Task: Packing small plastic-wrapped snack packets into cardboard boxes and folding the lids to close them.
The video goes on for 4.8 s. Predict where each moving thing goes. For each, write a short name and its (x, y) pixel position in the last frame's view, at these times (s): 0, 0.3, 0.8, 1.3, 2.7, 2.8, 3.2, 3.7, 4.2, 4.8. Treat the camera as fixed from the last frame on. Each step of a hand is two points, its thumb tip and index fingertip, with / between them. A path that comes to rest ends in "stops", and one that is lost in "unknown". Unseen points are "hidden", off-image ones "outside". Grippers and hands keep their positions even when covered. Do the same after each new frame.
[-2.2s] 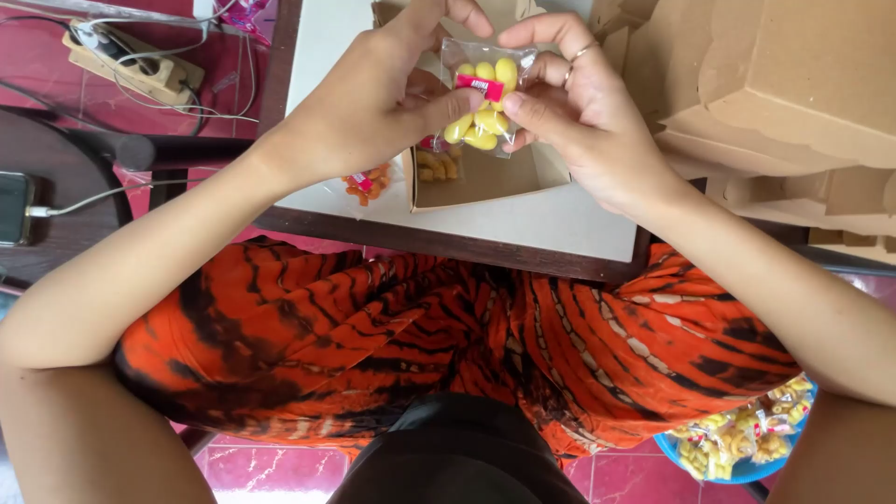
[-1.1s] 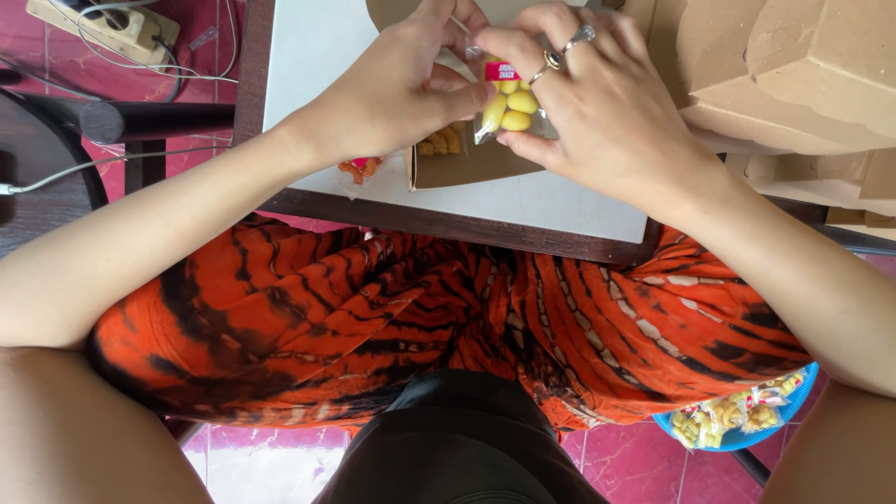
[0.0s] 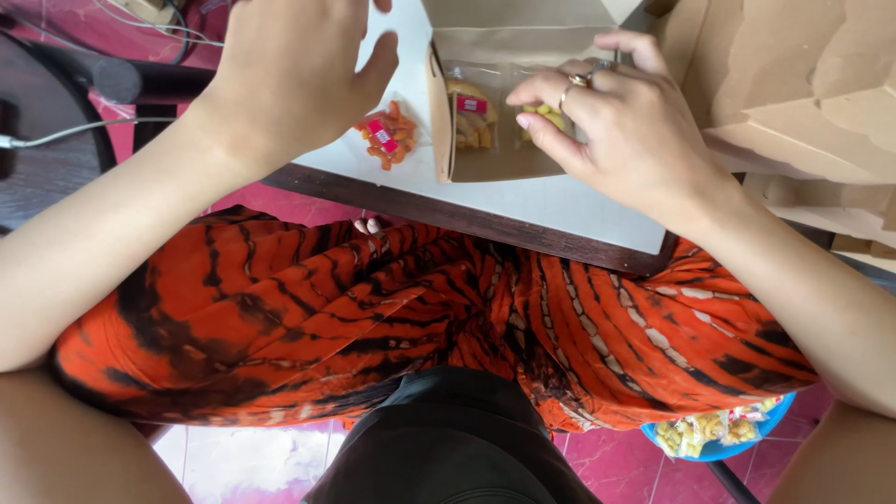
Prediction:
packet of orange snacks: (386, 136) (386, 136) (363, 120) (501, 85) (574, 50) (576, 49) (573, 43) (582, 59) (603, 59) (603, 77)
left hand: (386, 26)/(372, 5) (406, 119)/(357, 83) (369, 124)/(355, 93) (497, 78)/(507, 15) (552, 100)/(541, 44) (551, 103)/(539, 47) (551, 92)/(533, 38) (545, 115)/(550, 55) (561, 88)/(560, 57) (567, 111)/(560, 63)
right hand: (521, 119)/(517, 103) (467, 172)/(442, 127) (459, 172)/(432, 139) (528, 103)/(538, 20) (572, 81)/(589, 83) (574, 80)/(590, 81) (548, 106)/(562, 89) (545, 114)/(564, 101) (546, 115)/(567, 78) (554, 85)/(576, 84)

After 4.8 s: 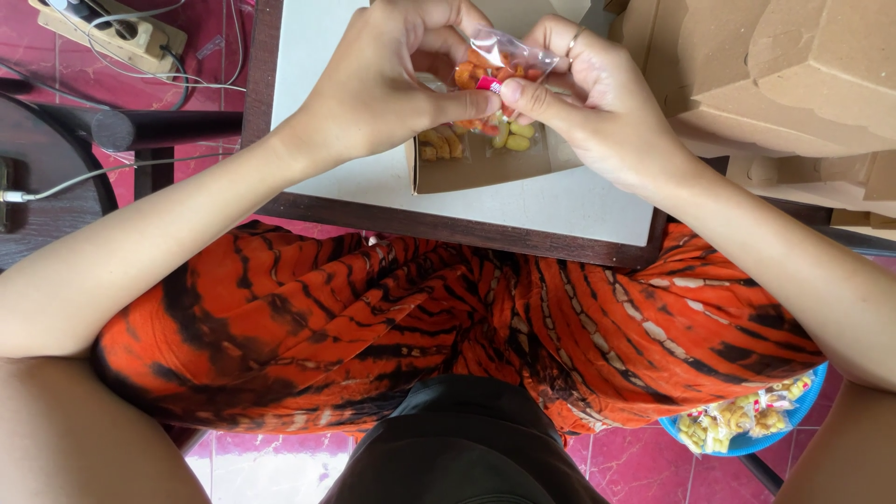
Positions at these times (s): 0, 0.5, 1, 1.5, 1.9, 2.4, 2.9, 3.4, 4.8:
packet of orange snacks: (500, 77) (502, 109) (469, 105) (465, 125) (469, 126) (469, 126) (469, 126) (469, 126) hidden
brown cardboard snack box: (493, 129) (493, 129) (493, 129) (493, 129) (493, 129) (485, 119) (456, 130) (445, 86) (437, 97)
left hand: (512, 112)/(496, 68) (443, 70)/(457, 24) (417, 97)/(447, 69) (431, 103)/(446, 75) (411, 46)/(428, 27) (393, 34)/(367, 74) (355, 74)/(374, 30) (336, 38)/outside (432, 88)/outside
right hand: (500, 89)/(521, 85) (529, 90)/(515, 74) (500, 107)/(480, 75) (477, 165)/(453, 116) (492, 104)/(484, 81) (530, 46)/outside (543, 42)/outside (543, 17)/outside (467, 103)/outside

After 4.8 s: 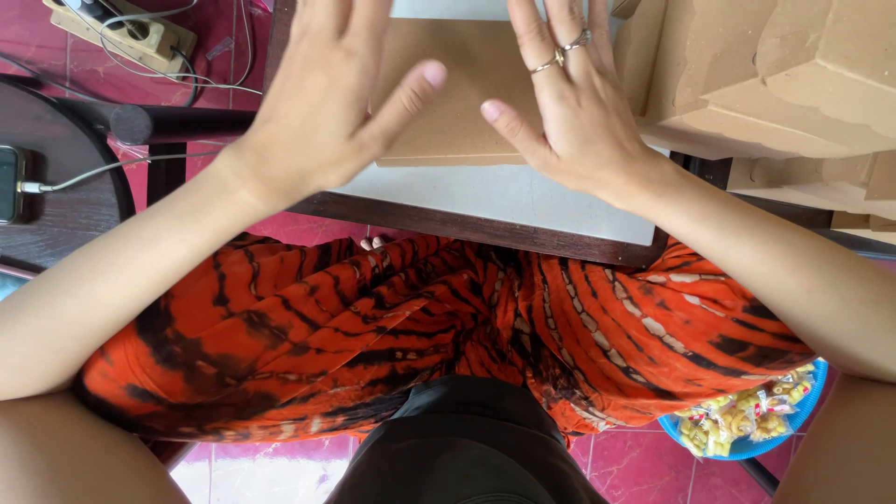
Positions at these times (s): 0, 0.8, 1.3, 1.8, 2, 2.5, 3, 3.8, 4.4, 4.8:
brown cardboard snack box: (455, 91) (457, 101) (637, 63) outside outside outside (840, 32) stops
brown cardboard snack box: hidden hidden hidden outside outside outside outside outside outside (444, 56)
left hand: (451, 82)/outside (413, 168)/(492, 22) unknown
right hand: (480, 101)/outside (456, 178)/(453, 39) unknown

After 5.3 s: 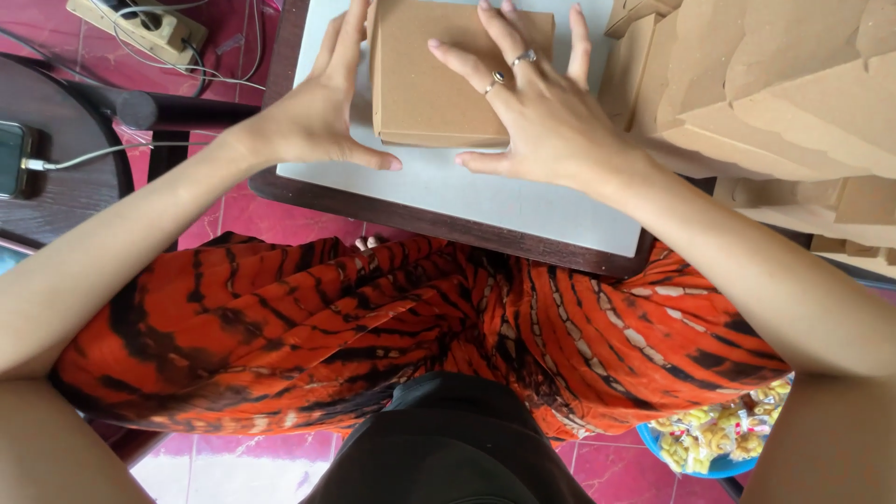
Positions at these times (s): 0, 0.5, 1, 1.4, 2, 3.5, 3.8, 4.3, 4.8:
brown cardboard snack box: (459, 76) (454, 103) (458, 106) (463, 136) (473, 127) (476, 149) (473, 151) (462, 151) (453, 147)
left hand: (402, 174)/outside (410, 169)/outside (419, 190)/(333, 8) (413, 220)/(367, 51) (416, 225)/(402, 55) (402, 93)/(431, 72) (400, 98)/(428, 84) (397, 95)/(426, 84) (431, 113)/(470, 66)
right hand: (462, 169)/(433, 43) (455, 151)/(449, 53) (492, 4)/outside outside (471, 88)/(443, 40) (463, 118)/(447, 48) (466, 116)/(449, 70) (459, 112)/(446, 70) (511, 129)/(501, 78)

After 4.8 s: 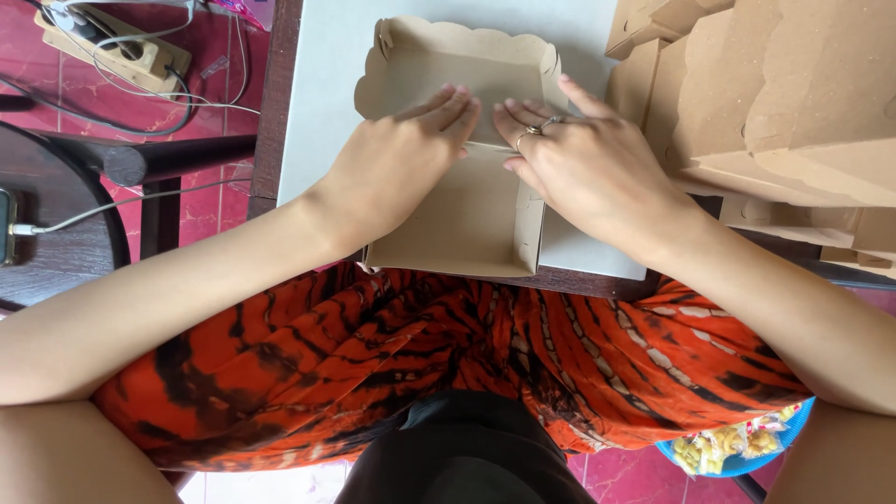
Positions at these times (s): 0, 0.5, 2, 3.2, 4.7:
brown cardboard snack box: (454, 182) (453, 181) (452, 179) (722, 382) hidden
left hand: (428, 146)/(467, 99) (429, 139)/(461, 134) (435, 155)/(443, 111) (877, 427)/outside (758, 391)/(764, 378)
right hand: (513, 161)/(500, 110) (523, 135)/(525, 146) (477, 139)/(466, 121) outside (754, 413)/(786, 398)

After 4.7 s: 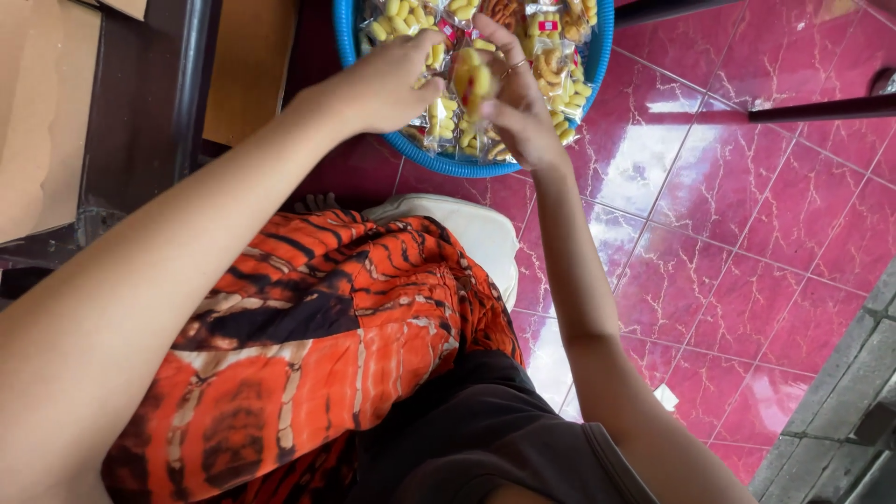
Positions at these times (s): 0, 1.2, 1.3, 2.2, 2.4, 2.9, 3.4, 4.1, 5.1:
packet of yellow puff snacks: (473, 81) (396, 86) (396, 81) (401, 58) (395, 58) (376, 58) (374, 45) hidden outside
packet of orange snacks: (501, 14) (501, 14) (488, 2) (444, 58) (405, 87) (384, 77) (376, 75) hidden outside
packet of curly yellow snacks: hidden hidden hidden hidden hidden hidden (466, 26) (356, 189) outside
left hand: (444, 80)/(446, 35) (395, 89)/(376, 88) (393, 84)/(384, 66) (409, 84)/(408, 41) (427, 70)/(418, 45) (395, 48)/(375, 39) (401, 35)/(385, 39) (319, 379)/(258, 299) outside

